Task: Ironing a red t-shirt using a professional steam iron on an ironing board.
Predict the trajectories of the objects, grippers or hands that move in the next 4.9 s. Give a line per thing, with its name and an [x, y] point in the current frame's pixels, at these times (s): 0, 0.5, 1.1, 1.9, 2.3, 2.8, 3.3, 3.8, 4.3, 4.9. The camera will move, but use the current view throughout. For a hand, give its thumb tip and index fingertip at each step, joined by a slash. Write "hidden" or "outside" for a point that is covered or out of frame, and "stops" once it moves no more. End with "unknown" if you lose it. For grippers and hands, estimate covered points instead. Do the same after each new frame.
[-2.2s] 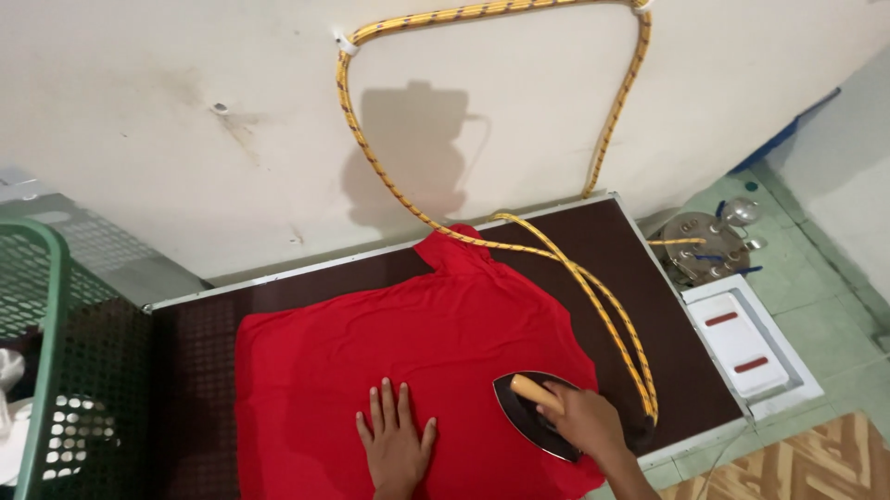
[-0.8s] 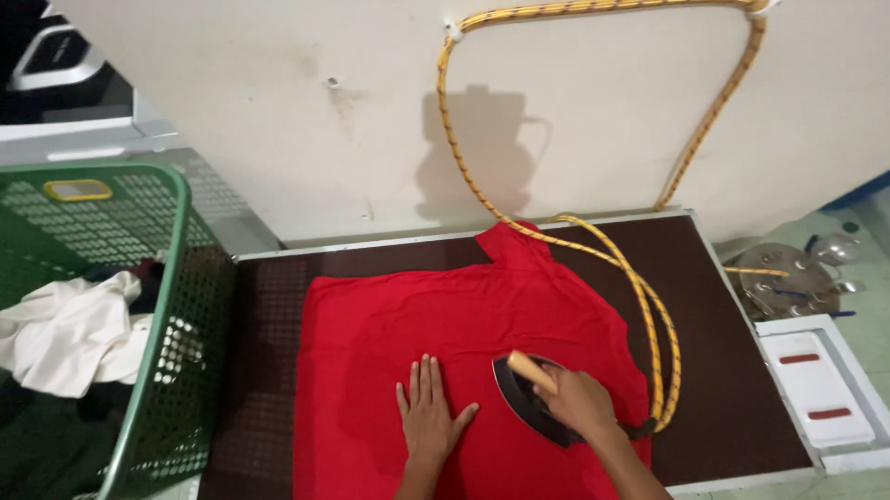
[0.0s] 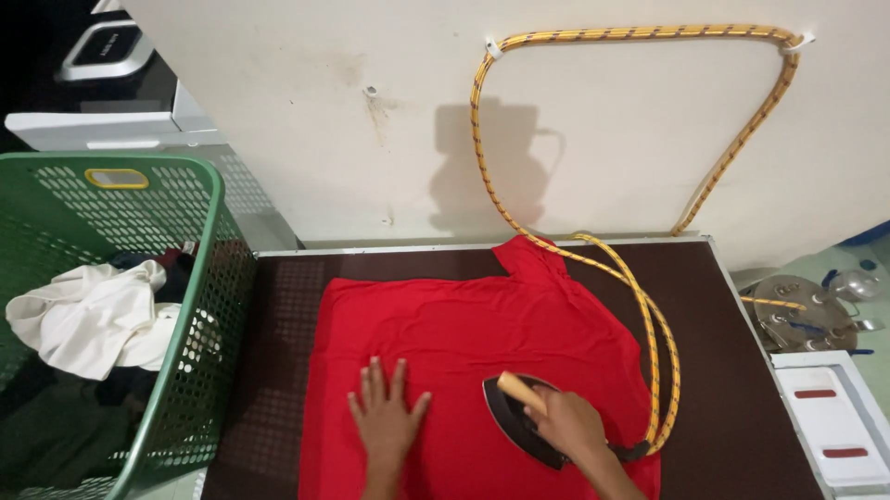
black steam iron with wooden handle: [531, 415] [477, 407] [477, 423] [452, 410] [433, 382] [446, 399] [405, 372] [420, 397] [398, 384] [378, 374]
left hand: [428, 394]/[398, 361] [383, 393]/[351, 365] [381, 400]/[347, 370] [379, 399]/[348, 370] [385, 400]/[349, 369] [385, 402]/[349, 370] [383, 398]/[341, 369] [370, 395]/[345, 370] [372, 393]/[341, 370] [384, 392]/[337, 371]
right hand: [533, 412]/[537, 401] [477, 402]/[484, 391] [473, 426]/[476, 403] [451, 409]/[452, 393] [431, 380]/[443, 372] [444, 399]/[448, 383] [401, 366]/[412, 351] [421, 396]/[426, 383] [399, 382]/[403, 367] [377, 369]/[386, 351]

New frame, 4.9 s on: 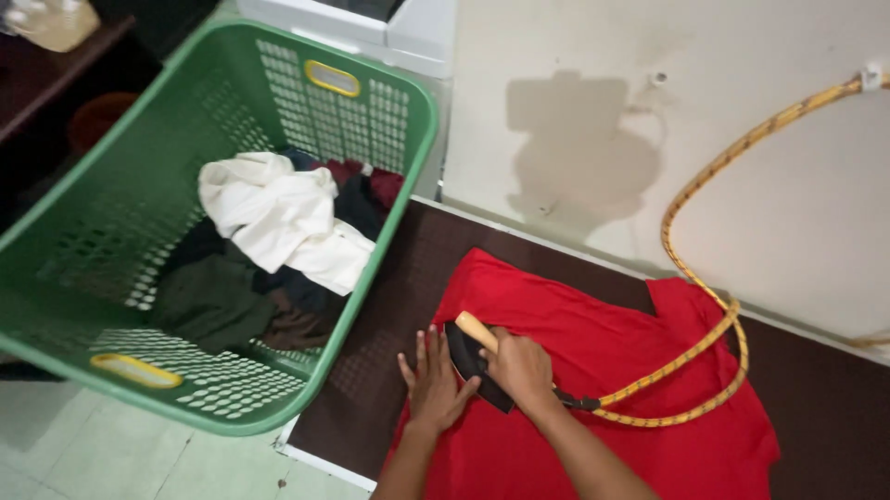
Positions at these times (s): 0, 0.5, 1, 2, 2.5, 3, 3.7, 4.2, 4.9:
black steam iron with wooden handle: [485, 358] [491, 385] [472, 354] [482, 460] [453, 449] [538, 448] [556, 487] [632, 456] [593, 485]
left hand: [481, 377]/[440, 337] [454, 398]/[411, 349] [441, 388]/[413, 345] [426, 375]/[424, 347] [419, 371]/[421, 345] [427, 381]/[415, 345] [505, 415]/[487, 375] [502, 422]/[486, 376] [502, 422]/[485, 378]
right hand: [488, 353]/[500, 339] [495, 386]/[498, 371] [475, 351]/[478, 340] [485, 471]/[480, 443] [452, 453]/[456, 435] [540, 448]/[550, 432] [562, 499]/[559, 470] [636, 454]/[642, 444] [594, 490]/[604, 465]

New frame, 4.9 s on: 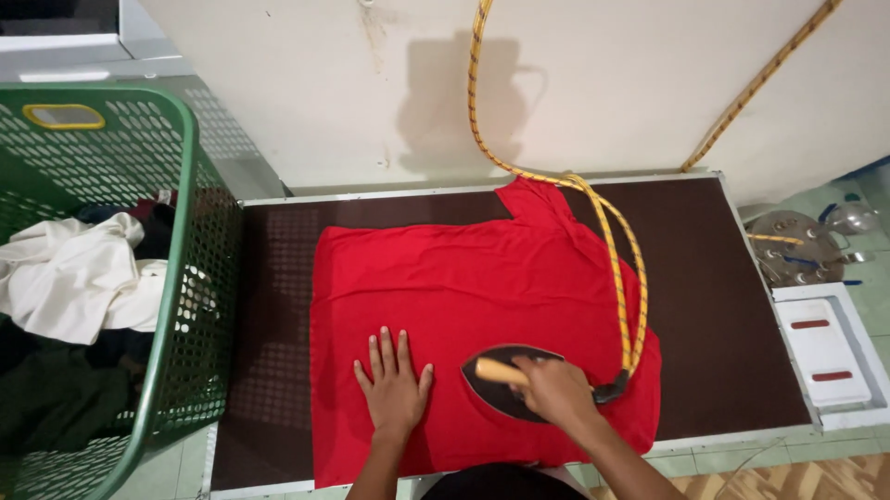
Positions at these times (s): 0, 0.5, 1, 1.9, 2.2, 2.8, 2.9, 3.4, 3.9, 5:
black steam iron with wooden handle: [516, 382] [502, 370] [499, 360] [486, 383] [522, 399] [472, 396] [480, 399] [563, 355] [533, 392] [645, 326]
left hand: [430, 366]/[399, 334] [428, 366]/[398, 334] [427, 365]/[397, 334] [424, 363]/[398, 334] [422, 363]/[397, 332] [418, 362]/[399, 331] [422, 363]/[399, 333] [428, 364]/[398, 334] [427, 363]/[396, 334] [482, 369]/[458, 331]
right hand: [518, 385]/[521, 361] [504, 373]/[509, 350] [499, 360]/[507, 345] [488, 387]/[489, 361] [527, 406]/[525, 379] [479, 406]/[471, 380] [487, 410]/[479, 382] [565, 353]/[573, 337] [536, 403]/[536, 378] [651, 323]/[658, 311]

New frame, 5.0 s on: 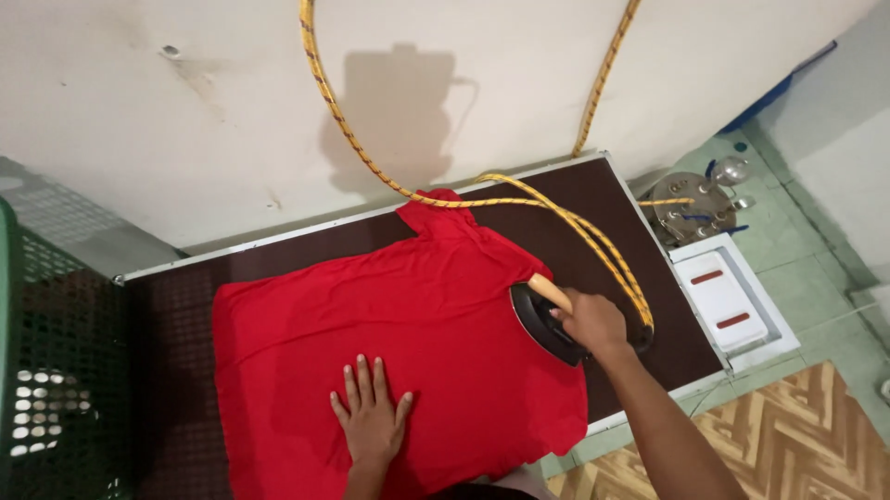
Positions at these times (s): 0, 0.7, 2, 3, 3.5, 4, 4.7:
black steam iron with wooden handle: [553, 317] [563, 304] [543, 335] [550, 344] [545, 394] [519, 399] [498, 362]
right hand: [558, 313]/[563, 299] [564, 300]/[575, 297] [546, 331]/[558, 317] [555, 343]/[564, 328] [559, 410]/[548, 382] [529, 416]/[517, 385] [501, 359]/[507, 351]

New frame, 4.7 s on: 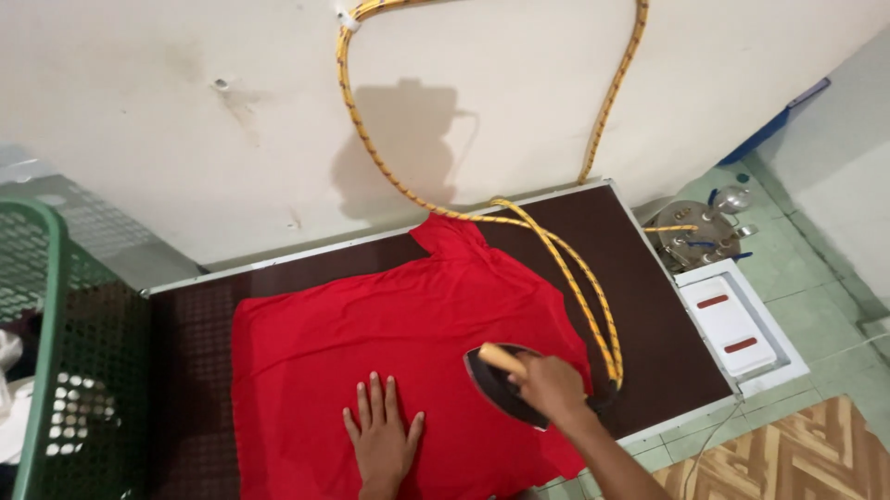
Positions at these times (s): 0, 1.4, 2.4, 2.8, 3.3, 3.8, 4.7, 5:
black steam iron with wooden handle: [513, 381] [528, 390] [486, 389] [452, 364] [521, 354] [494, 382] [564, 356] [570, 350]
right hand: [516, 377]/[522, 369] [530, 391]/[532, 381] [486, 389]/[494, 380] [451, 358]/[464, 350] [521, 347]/[531, 341] [494, 382]/[498, 367] [564, 349]/[575, 340] [575, 346]/[582, 332]

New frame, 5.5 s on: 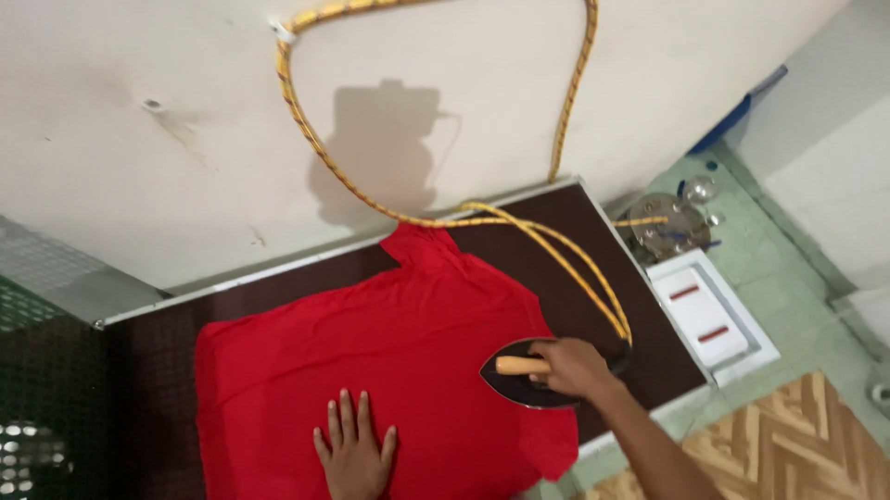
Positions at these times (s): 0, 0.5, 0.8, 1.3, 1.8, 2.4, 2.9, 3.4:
black steam iron with wooden handle: [535, 371] [544, 394] [552, 391] [552, 391] [565, 400] [596, 392] [640, 371] [680, 319]
left hand: [392, 430]/[362, 398] [399, 425]/[363, 398] [464, 428]/[436, 386] [459, 427]/[435, 385] [504, 426]/[482, 378] [532, 394]/[516, 348] [548, 386]/[537, 341] [548, 388]/[547, 344]
right hand: [538, 379]/[537, 356] [564, 392]/[549, 382] [569, 402]/[563, 369] [558, 388]/[555, 382] [564, 402]/[562, 398] [603, 408]/[598, 404] [649, 385]/[648, 380] [691, 331]/[688, 328]

